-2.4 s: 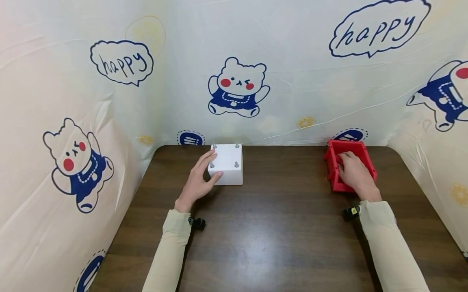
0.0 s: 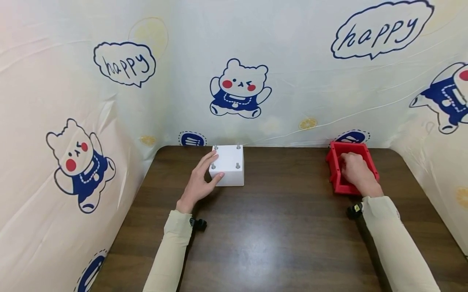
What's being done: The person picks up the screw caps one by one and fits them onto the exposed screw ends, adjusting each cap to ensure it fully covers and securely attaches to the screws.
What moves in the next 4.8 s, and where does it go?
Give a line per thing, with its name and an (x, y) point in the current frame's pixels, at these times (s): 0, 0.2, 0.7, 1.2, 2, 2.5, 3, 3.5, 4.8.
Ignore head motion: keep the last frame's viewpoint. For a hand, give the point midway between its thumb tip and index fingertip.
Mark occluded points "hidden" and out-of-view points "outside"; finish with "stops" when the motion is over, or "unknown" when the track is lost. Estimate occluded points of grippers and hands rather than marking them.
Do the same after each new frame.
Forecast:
small red screw cap: hidden hidden hidden hidden (342, 153) (339, 151) (336, 151) (331, 152) (318, 152)
right hand: (334, 163) (334, 162) (335, 160) (334, 158) (335, 154) (333, 152) (330, 153) (326, 154) (311, 154)

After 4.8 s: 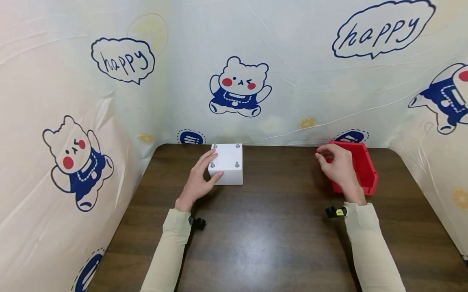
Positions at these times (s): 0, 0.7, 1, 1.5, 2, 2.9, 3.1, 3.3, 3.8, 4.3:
small red screw cap: (317, 152) (312, 151) (310, 150) (306, 151) (303, 150) (298, 147) (297, 146) (295, 146) (292, 144) (291, 142)
right hand: (311, 154) (305, 153) (304, 152) (300, 153) (296, 151) (291, 148) (289, 148) (288, 148) (284, 145) (283, 144)

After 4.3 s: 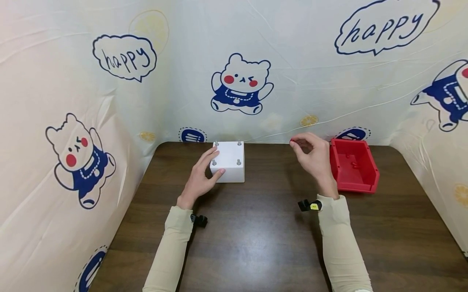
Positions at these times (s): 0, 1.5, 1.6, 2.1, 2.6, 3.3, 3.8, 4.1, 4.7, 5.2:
small red screw cap: (292, 140) (279, 137) (278, 137) (272, 138) (266, 138) (257, 143) (254, 144) (252, 145) (247, 147) (246, 149)
right hand: (285, 142) (271, 138) (269, 138) (264, 139) (257, 140) (248, 144) (245, 145) (243, 146) (240, 149) (238, 150)

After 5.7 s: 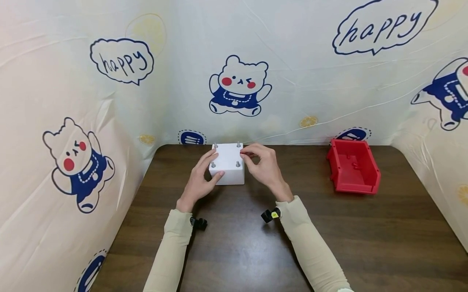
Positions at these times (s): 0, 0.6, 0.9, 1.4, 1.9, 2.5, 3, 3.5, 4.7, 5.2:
small red screw cap: (242, 152) (241, 154) (240, 155) (238, 158) (238, 159) stops
right hand: (234, 154) (233, 156) (232, 157) (230, 159) (229, 161) stops

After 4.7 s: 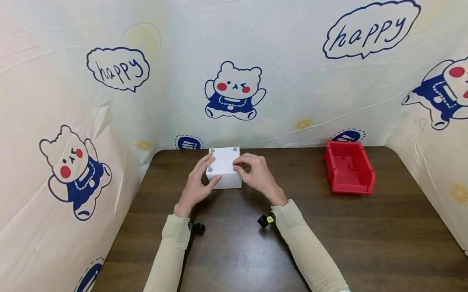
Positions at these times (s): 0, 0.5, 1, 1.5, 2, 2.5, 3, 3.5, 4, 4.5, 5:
right hand: (226, 166) (227, 167) (226, 167) (227, 167) (227, 168) (227, 168) (227, 168) (229, 168) (235, 165) (241, 165) (250, 164)

